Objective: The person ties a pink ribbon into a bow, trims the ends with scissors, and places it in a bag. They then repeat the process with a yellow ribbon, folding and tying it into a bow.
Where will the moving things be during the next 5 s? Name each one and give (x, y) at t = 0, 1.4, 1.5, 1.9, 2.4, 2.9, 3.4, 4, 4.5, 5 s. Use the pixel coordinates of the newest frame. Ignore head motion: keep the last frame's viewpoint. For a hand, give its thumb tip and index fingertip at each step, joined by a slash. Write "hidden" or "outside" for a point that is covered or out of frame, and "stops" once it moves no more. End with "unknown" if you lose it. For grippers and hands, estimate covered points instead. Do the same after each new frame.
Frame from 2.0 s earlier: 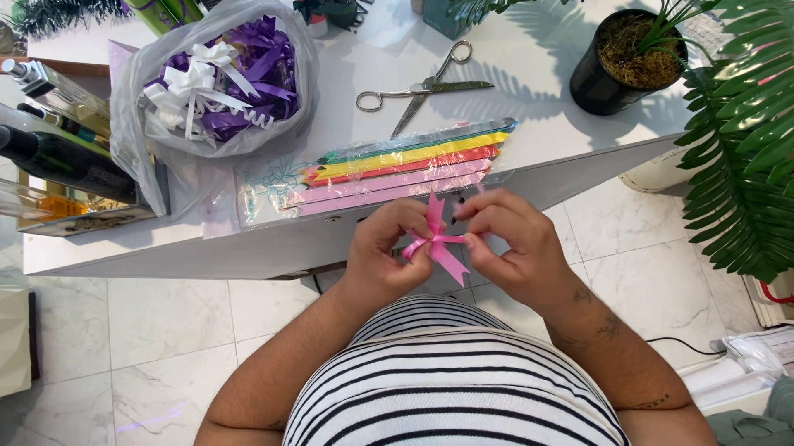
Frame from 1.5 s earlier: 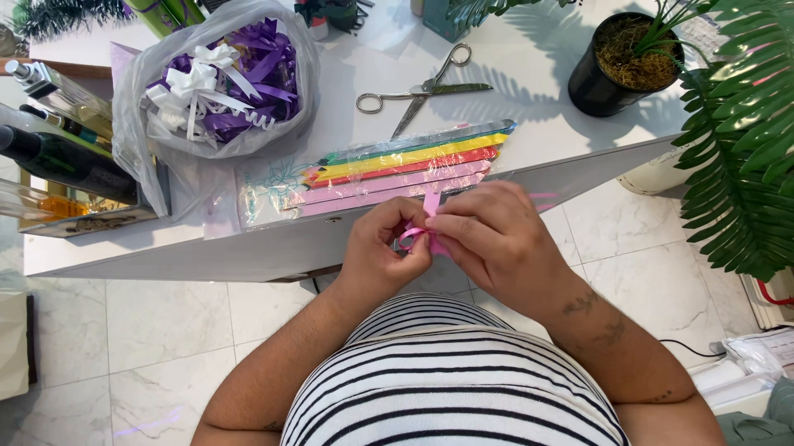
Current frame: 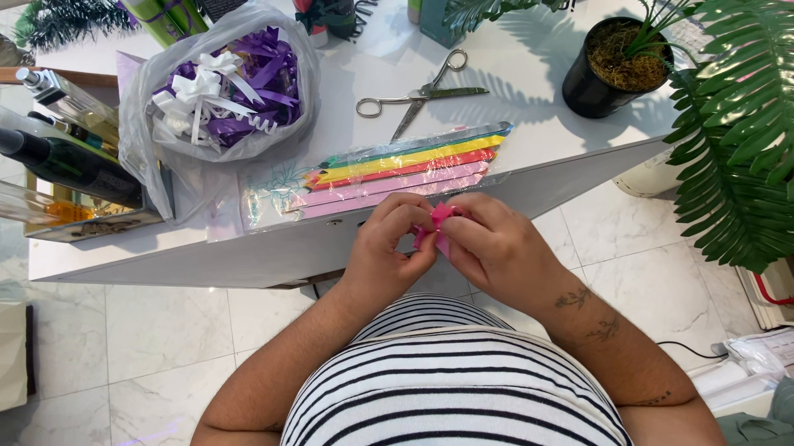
pink ribbon bow: (435, 224) (430, 232) (430, 232) (439, 227) (429, 232) (423, 226) (425, 229) (425, 231) (432, 205) (416, 187)
left hand: (435, 235)/(433, 228) (436, 242)/(433, 221) (434, 243)/(431, 223) (434, 244)/(444, 227) (432, 234)/(432, 227) (424, 225)/(427, 222) (436, 232)/(433, 231) (431, 235)/(440, 229) (430, 223)/(437, 214) (414, 202)/(424, 188)
right hand: (445, 236)/(437, 230) (448, 232)/(439, 231) (450, 231)/(440, 230) (447, 232)/(453, 232) (451, 231)/(449, 229) (450, 225)/(443, 224) (461, 226)/(457, 224) (461, 238)/(466, 249) (458, 233)/(461, 258) (425, 201)/(425, 223)

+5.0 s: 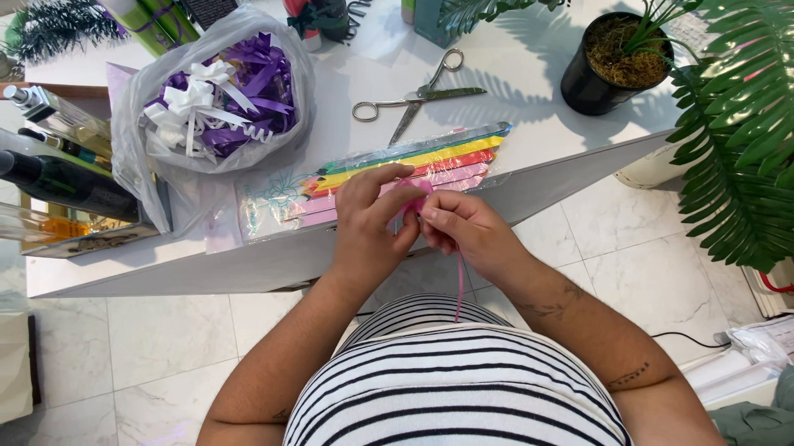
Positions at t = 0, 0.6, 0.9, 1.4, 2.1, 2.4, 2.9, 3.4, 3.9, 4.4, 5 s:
pink ribbon bow: (416, 192) (406, 187) (403, 188) (406, 190) (398, 192) (384, 190) (383, 188) (381, 190) (400, 196) (391, 203) (391, 194)
left hand: (414, 207)/(423, 193) (404, 199)/(403, 191) (400, 197)/(400, 189) (402, 198)/(402, 195) (390, 198)/(392, 194) (370, 186)/(375, 182) (361, 178)/(361, 191) (357, 172)/(354, 187) (376, 195)/(370, 198) (376, 217)/(376, 213) (300, 270)/(333, 295)
right hand: (425, 207)/(425, 228) (415, 199)/(414, 215) (413, 199)/(414, 217) (415, 202)/(422, 220) (420, 192)/(427, 210) (423, 196)/(432, 217) (429, 201)/(444, 222) (434, 209)/(451, 234) (434, 204)/(432, 194) (403, 214)/(400, 181) (383, 204)/(386, 180)

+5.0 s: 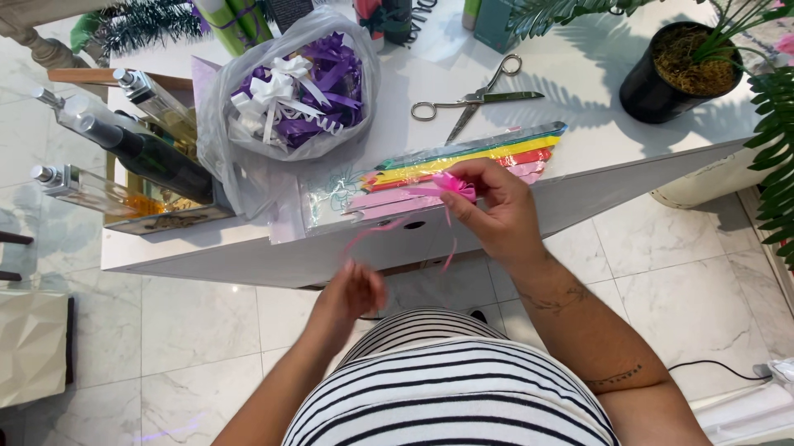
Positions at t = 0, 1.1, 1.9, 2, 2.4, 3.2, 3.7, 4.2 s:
pink ribbon bow: (452, 187) (378, 203) (387, 203) (386, 205) (363, 223) (346, 269) (359, 279) (361, 283)
metal scissors: (478, 99) (478, 99) (484, 100) (483, 90) (518, 81) (406, 257) (392, 266) (399, 271)
clear packet of colored ribbons: (439, 171) (439, 171) (439, 171) (445, 177) (461, 182) (445, 183) stops
left hand: (350, 260)/(379, 287) (375, 216)/(378, 172) (386, 215)/(380, 191) (387, 213)/(375, 193) (365, 230)/(353, 210) (340, 269)/(338, 263) (365, 284)/(351, 260) (371, 294)/(366, 279)
right hand: (444, 196)/(447, 174) (492, 108)/(484, 99) (483, 112)/(492, 104) (488, 102)/(489, 85) (518, 78)/(495, 56) (396, 256)/(390, 247) (364, 264)/(382, 265) (370, 266)/(390, 268)

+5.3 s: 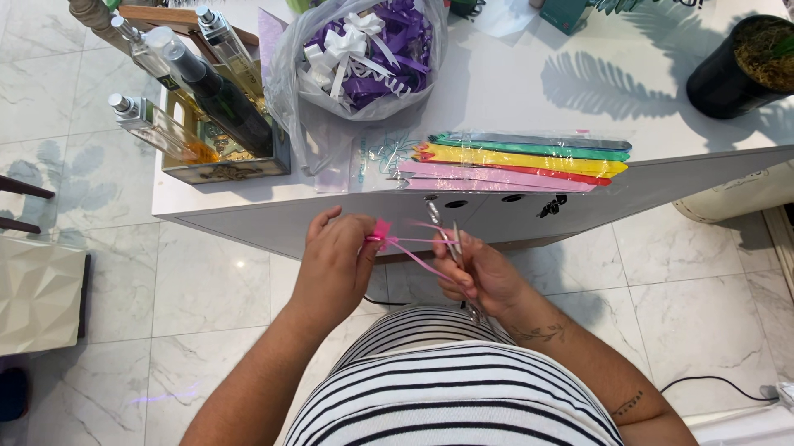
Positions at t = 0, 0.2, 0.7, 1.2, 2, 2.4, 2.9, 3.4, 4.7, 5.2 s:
pink ribbon bow: (378, 234) (373, 228) (324, 201) (363, 198) (412, 239) (409, 246) (368, 221) (332, 212) (437, 109) (403, 118)
metal scissors: (454, 250) (493, 249) (625, 248) (459, 263) (456, 230) (454, 252) (518, 242) (633, 198) (547, 99) (547, 99)
left hand: (382, 241)/(374, 237) (373, 234)/(365, 230) (323, 204)/(324, 211) (365, 200)/(372, 195) (420, 238)/(415, 234) (418, 252)/(416, 248) (371, 229)/(369, 224) (338, 226)/(339, 210) (443, 132)/(443, 102) (413, 138)/(426, 122)
right hand: (461, 230)/(438, 252) (507, 230)/(476, 248) (680, 231)/(616, 225) (440, 278)/(444, 251) (426, 229)/(443, 226) (442, 243)/(436, 247) (537, 228)/(502, 236) (643, 178)/(623, 179) (514, 161)/(507, 177) (534, 196)/(536, 204)

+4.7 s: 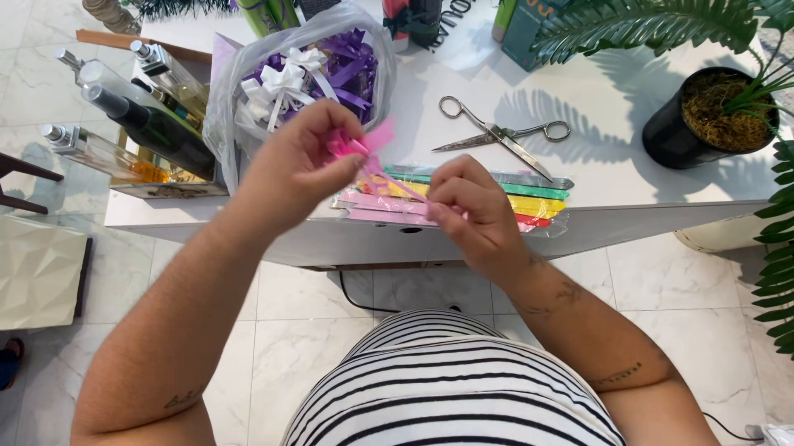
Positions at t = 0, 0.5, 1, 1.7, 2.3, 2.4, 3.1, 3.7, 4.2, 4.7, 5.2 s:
pink ribbon bow: (355, 150) (314, 160) (356, 175) (382, 163) (362, 181) (356, 179) (348, 150) (306, 79) (332, 60) (331, 85) (331, 71)
clear packet of colored ribbons: (453, 198) (453, 198) (453, 198) (453, 198) (453, 198) (453, 198) (453, 198) (453, 198) (453, 198) (453, 198) (425, 194)
left hand: (360, 173)/(362, 144) (324, 180)/(342, 163) (372, 196)/(365, 97) (363, 289)/(379, 258) (344, 218)/(350, 216) (329, 234)/(346, 225) (361, 244)/(355, 216) (296, 234)/(307, 223) (305, 137)/(315, 134) (332, 162)/(334, 143) (363, 242)/(368, 238)
right hand: (431, 206)/(428, 218) (458, 238)/(458, 247) (372, 181)/(368, 155) (406, 165)/(405, 152) (384, 177)/(386, 166) (381, 178)/(385, 169) (370, 145)/(372, 139) (321, 71)/(304, 56) (350, 52)/(335, 39) (371, 86)/(335, 82) (534, 196)/(520, 185)

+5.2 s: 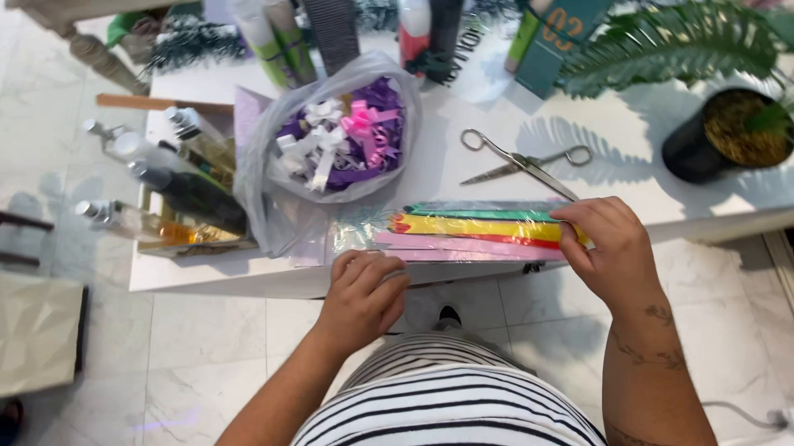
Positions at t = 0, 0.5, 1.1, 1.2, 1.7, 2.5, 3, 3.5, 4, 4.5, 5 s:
pink ribbon bow: (363, 120) (363, 120) (363, 120) (363, 120) (357, 125) (425, 289) (263, 350) (232, 354) (328, 294) (422, 218) (374, 123)
clear packet of colored ribbons: (459, 232) (479, 234) (481, 236) (479, 243) stops
left hand: (400, 285)/(406, 281) (498, 281)/(512, 270) (507, 248)/(512, 224) (428, 203)/(409, 203) (359, 130)/(337, 112) (396, 275)/(393, 276) (321, 362)/(250, 305) (273, 400)/(274, 388) (278, 342)/(284, 329) (399, 270)/(400, 264) (397, 261)/(409, 253)
right hand: (568, 225)/(553, 215) (565, 243)/(568, 225) (567, 232)/(558, 229) (570, 231)/(557, 227) (575, 232)/(563, 225) (446, 279)/(422, 248) (257, 340)/(241, 345) (251, 363)/(234, 382) (341, 279)/(343, 296) (434, 223)/(440, 229) (405, 109)/(389, 110)

